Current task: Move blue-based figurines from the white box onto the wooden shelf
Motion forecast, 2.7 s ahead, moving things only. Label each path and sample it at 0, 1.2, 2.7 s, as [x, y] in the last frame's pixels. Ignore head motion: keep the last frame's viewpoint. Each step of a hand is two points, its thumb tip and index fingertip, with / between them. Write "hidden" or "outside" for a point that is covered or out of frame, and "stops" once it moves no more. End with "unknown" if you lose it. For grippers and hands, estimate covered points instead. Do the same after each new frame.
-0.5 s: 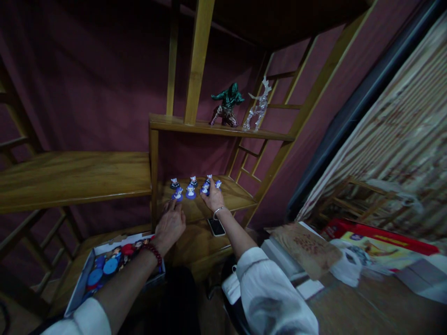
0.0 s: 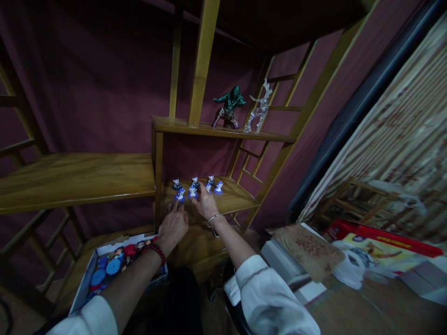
left hand: [184, 213]/[186, 209] [184, 212]/[183, 204] [129, 283]/[144, 261]
right hand: [193, 198]/[198, 182] [192, 198]/[198, 184] [141, 264]/[134, 261]

